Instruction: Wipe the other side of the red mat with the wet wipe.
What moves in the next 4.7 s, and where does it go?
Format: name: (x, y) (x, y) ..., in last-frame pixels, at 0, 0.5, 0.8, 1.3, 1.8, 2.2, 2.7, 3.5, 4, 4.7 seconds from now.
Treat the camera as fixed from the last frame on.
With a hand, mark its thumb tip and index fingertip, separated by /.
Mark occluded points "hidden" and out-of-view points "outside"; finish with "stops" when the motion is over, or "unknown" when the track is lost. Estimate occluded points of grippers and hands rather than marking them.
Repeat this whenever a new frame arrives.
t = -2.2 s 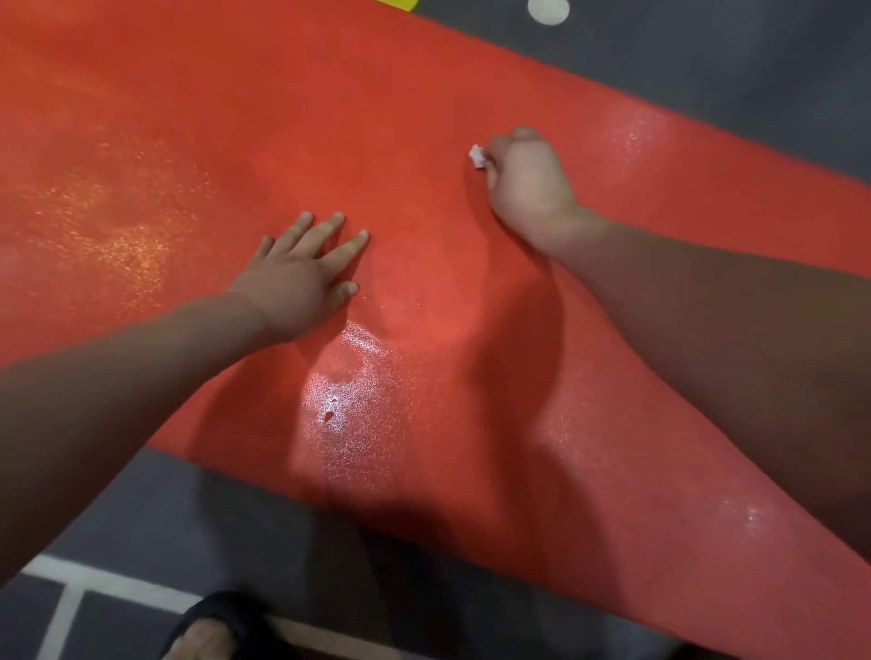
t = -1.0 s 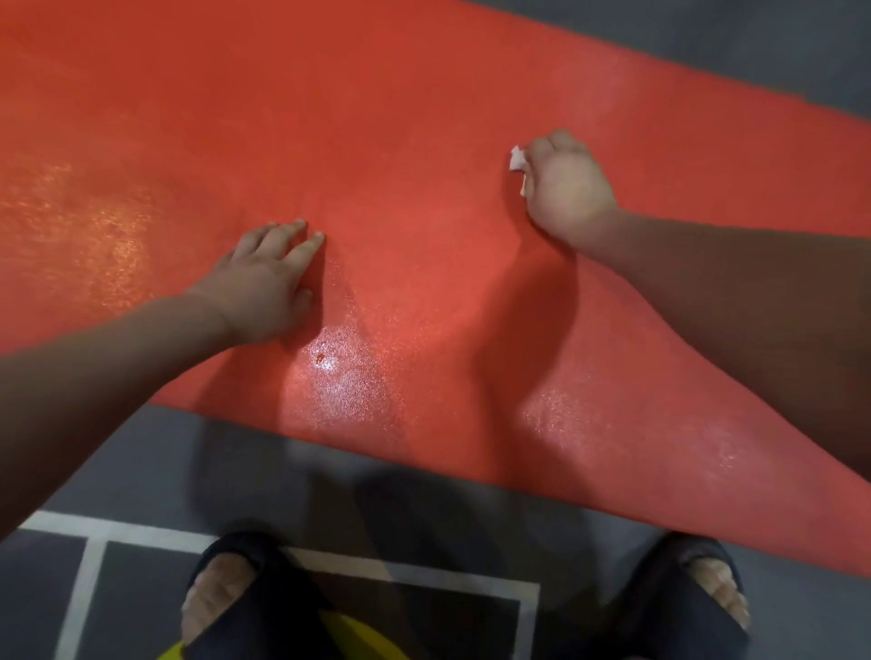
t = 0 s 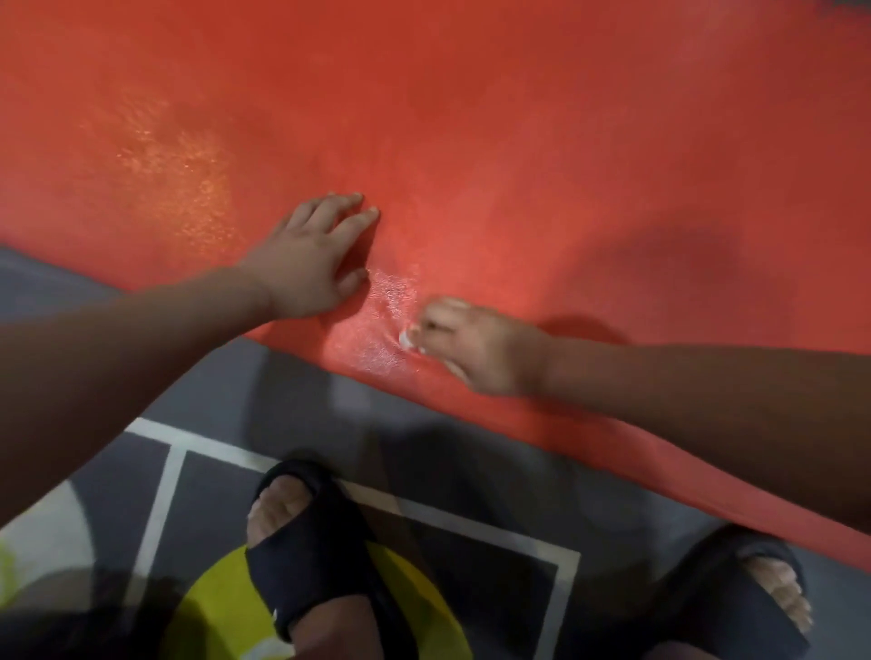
crumpled white wet wipe: (408, 339) (380, 305) (401, 236) (355, 238) (308, 309) (309, 191) (265, 243) (255, 226) (466, 406) (517, 392)
left hand: (361, 280)/(367, 216) (336, 292)/(344, 226) (312, 289)/(322, 230) (273, 275)/(280, 217) (250, 270)/(252, 216) (236, 271)/(237, 222) (219, 264)/(216, 215) (208, 272)/(212, 224) (311, 261)/(333, 221) (397, 284)/(421, 248)
right hand: (423, 347)/(419, 339) (384, 318)/(390, 309) (416, 242)/(418, 236) (373, 252)/(365, 239) (326, 317)/(314, 308) (325, 199)/(322, 194) (288, 253)/(276, 245) (264, 224)/(266, 222) (484, 402)/(467, 406) (534, 392)/(522, 390)

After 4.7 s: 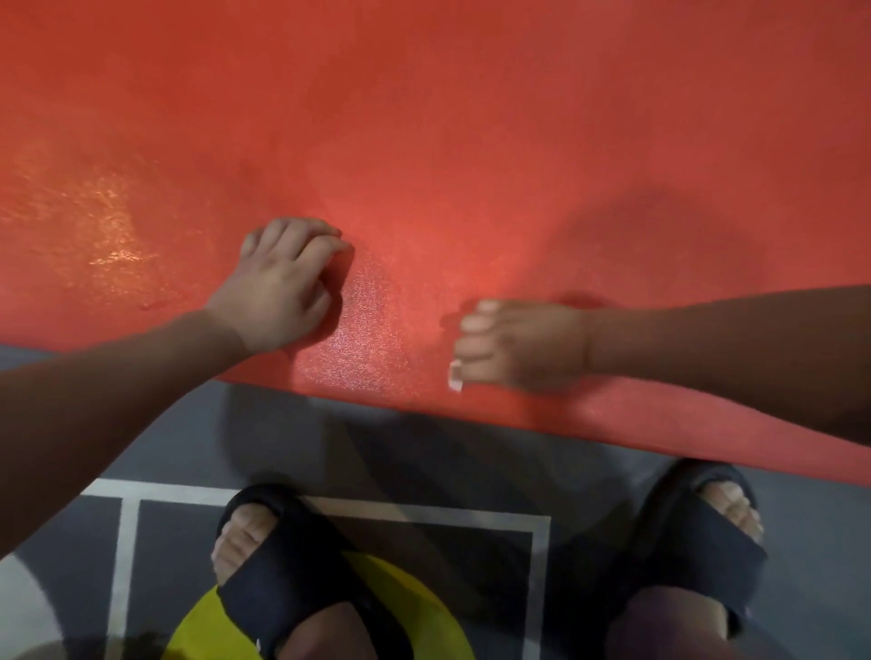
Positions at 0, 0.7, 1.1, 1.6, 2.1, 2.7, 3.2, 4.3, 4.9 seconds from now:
crumpled white wet wipe: (456, 376) (473, 216) (330, 142) (309, 155) (276, 173) (243, 235) (267, 205) outside (313, 112)
left hand: (317, 292)/(338, 252) (293, 277)/(305, 237) (208, 225)/(195, 175) (220, 204)/(210, 133) (233, 193)/(216, 135) (219, 187)/(182, 112) (203, 139)/(194, 118) (272, 16)/outside (265, 14)/outside
right hand: (471, 372)/(461, 373) (476, 220)/(490, 214) (344, 160)/(338, 152) (330, 189)/(324, 173) (290, 200)/(283, 181) (269, 244)/(243, 240) (297, 220)/(274, 211) outside (327, 124)/(324, 123)

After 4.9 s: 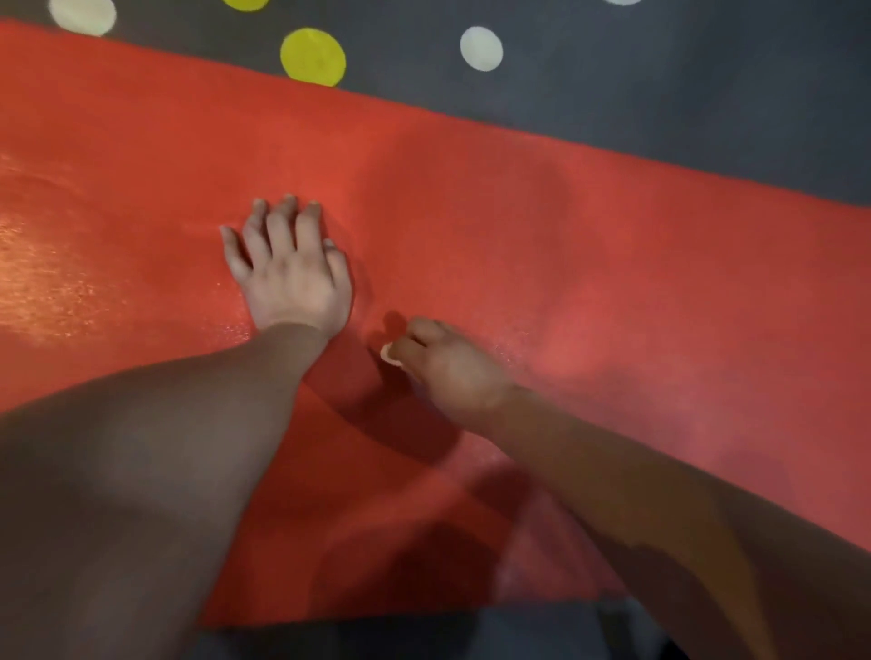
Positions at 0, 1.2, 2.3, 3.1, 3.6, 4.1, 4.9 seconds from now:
crumpled white wet wipe: (389, 354) (397, 184) (525, 122) (433, 173) (414, 183) (384, 143) (333, 224)
left hand: (323, 245)/(306, 209) (325, 239)/(303, 200) (324, 240)/(303, 204) (327, 241)/(311, 203) (333, 429)/(295, 292) (317, 428)/(292, 293) (320, 420)/(286, 287)
right hand: (405, 366)/(400, 363) (407, 200)/(400, 190) (535, 123)/(544, 132) (444, 185)/(449, 188) (422, 183)/(434, 184) (397, 140)/(403, 146) (356, 233)/(349, 228)

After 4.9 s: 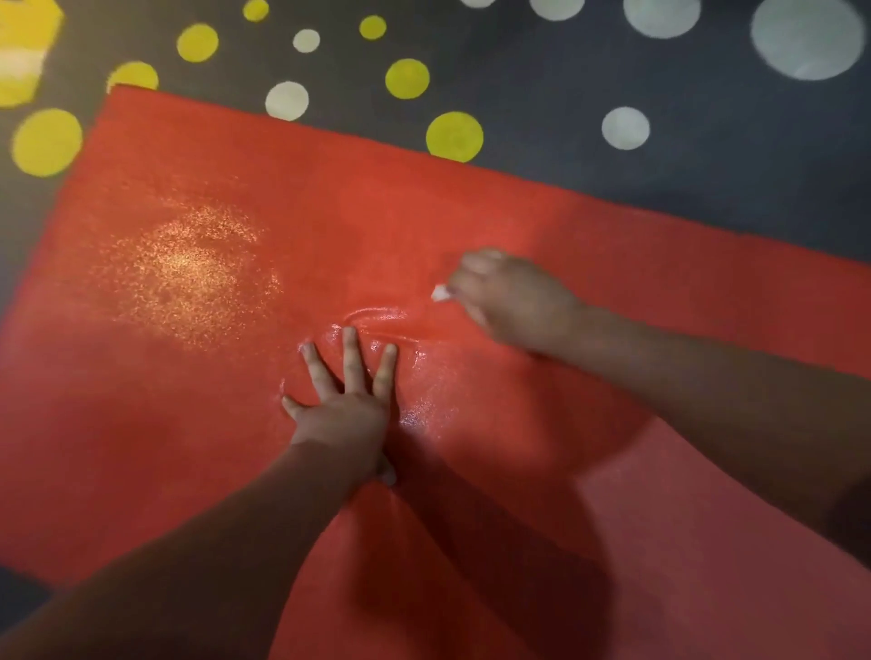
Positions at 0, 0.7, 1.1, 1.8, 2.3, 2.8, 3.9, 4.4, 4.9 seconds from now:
crumpled white wet wipe: (441, 293) (479, 197) (418, 384) (448, 378) (308, 455) (284, 435) (243, 596) (311, 639) (386, 485)
left hand: (390, 483)/(387, 344) (395, 483)/(390, 344) (358, 505)/(351, 368) (239, 610)/(280, 457) (243, 602)/(255, 443) (246, 597)/(255, 439) (209, 636)/(217, 507) (209, 630)/(219, 511) (212, 623)/(220, 505)
right hand: (461, 304)/(455, 298) (492, 207)/(492, 205) (429, 393)/(426, 389) (447, 395)/(457, 371) (322, 460)/(321, 453) (292, 460)/(288, 450) (260, 621)/(251, 593) (311, 657)/(337, 639) (396, 512)/(405, 496)

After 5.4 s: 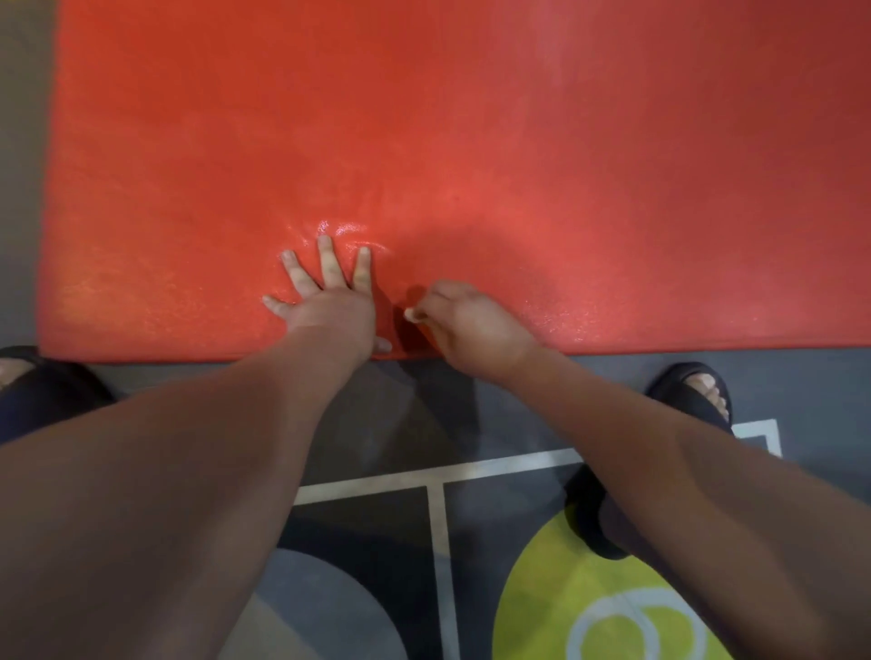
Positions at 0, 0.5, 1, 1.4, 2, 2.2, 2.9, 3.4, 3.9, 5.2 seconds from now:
crumpled white wet wipe: (412, 314) (399, 245) (392, 237) (488, 248) (525, 293) (458, 338) (431, 345) (362, 296) (418, 295) (306, 344)
left hand: (390, 343)/(360, 247) (390, 342)/(361, 247) (390, 343)/(360, 247) (391, 347)/(363, 248) (390, 346)/(362, 247) (390, 346)/(364, 247) (379, 344)/(361, 250) (304, 339)/(269, 237) (306, 339)/(269, 237) (281, 339)/(262, 247)
right hand: (424, 320)/(427, 322) (413, 251)/(415, 258) (406, 243)/(404, 247) (505, 259)/(496, 256) (543, 305)/(535, 302) (468, 346)/(467, 351) (435, 354)/(434, 361) (376, 313)/(372, 307) (423, 316)/(422, 306) (327, 354)/(326, 349)

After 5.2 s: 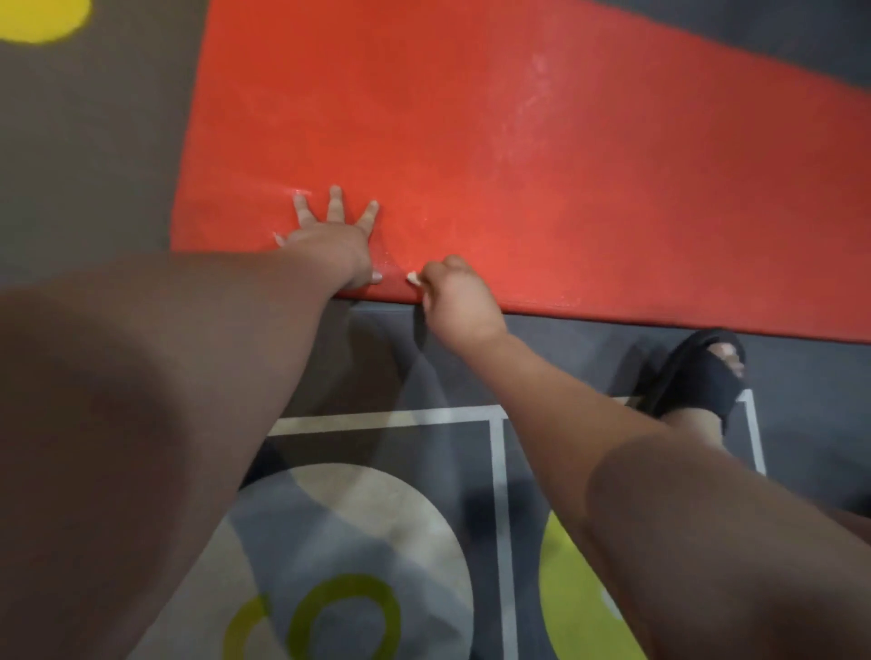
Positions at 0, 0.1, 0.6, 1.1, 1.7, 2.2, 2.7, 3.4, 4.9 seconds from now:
crumpled white wet wipe: (414, 279) (425, 249) (489, 196) (427, 245) (412, 261) (429, 248) (459, 208) (465, 160) (484, 167)
left hand: (382, 279)/(375, 200) (377, 282)/(373, 200) (379, 283)/(375, 200) (373, 280)/(373, 195) (371, 281)/(374, 196) (353, 207)/(351, 196) (409, 117)/(394, 106) (398, 97)/(380, 68) (397, 98)/(381, 68)
right hand: (432, 287)/(427, 286) (444, 260)/(438, 253) (512, 193)/(491, 191) (431, 249)/(436, 252) (424, 260)/(417, 267) (439, 251)/(434, 255) (471, 211)/(472, 218) (476, 149)/(469, 159) (498, 168)/(486, 170)

